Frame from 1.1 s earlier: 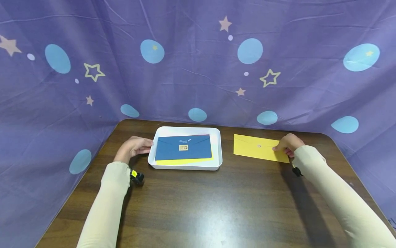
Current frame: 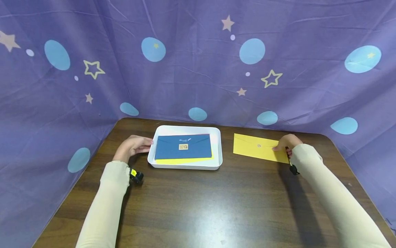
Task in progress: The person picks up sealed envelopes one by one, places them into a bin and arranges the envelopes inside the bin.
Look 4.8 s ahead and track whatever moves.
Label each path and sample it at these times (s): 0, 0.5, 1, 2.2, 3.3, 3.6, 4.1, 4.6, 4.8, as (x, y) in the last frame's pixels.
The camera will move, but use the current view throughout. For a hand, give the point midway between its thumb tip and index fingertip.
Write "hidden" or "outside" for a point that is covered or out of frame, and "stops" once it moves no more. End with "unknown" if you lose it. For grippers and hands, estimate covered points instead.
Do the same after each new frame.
yellow envelope with round seal: (260, 148) (260, 148) (259, 148) (257, 148) (255, 150) (255, 150) (254, 142) (249, 136) (245, 136)

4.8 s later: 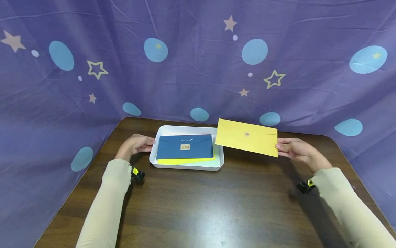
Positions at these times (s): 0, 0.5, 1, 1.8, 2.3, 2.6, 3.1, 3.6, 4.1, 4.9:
yellow envelope with round seal: (247, 137) (240, 139) (233, 142) (225, 144) (225, 145) (225, 145) (224, 143) (219, 143) (215, 143) (210, 144)
right hand: (271, 144) (264, 143) (257, 143) (248, 144) (248, 145) (247, 144) (245, 141) (240, 141) (234, 141) (230, 142)

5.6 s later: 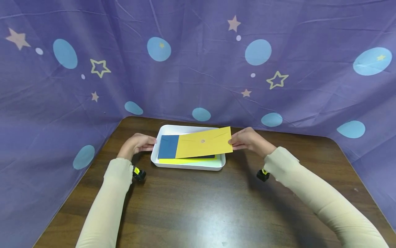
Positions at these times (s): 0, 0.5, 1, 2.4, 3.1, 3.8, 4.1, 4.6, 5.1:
yellow envelope with round seal: (204, 143) (201, 144) (197, 144) (190, 144) (188, 145) stops
right hand: (225, 142) (221, 142) (217, 143) (210, 143) (208, 145) stops

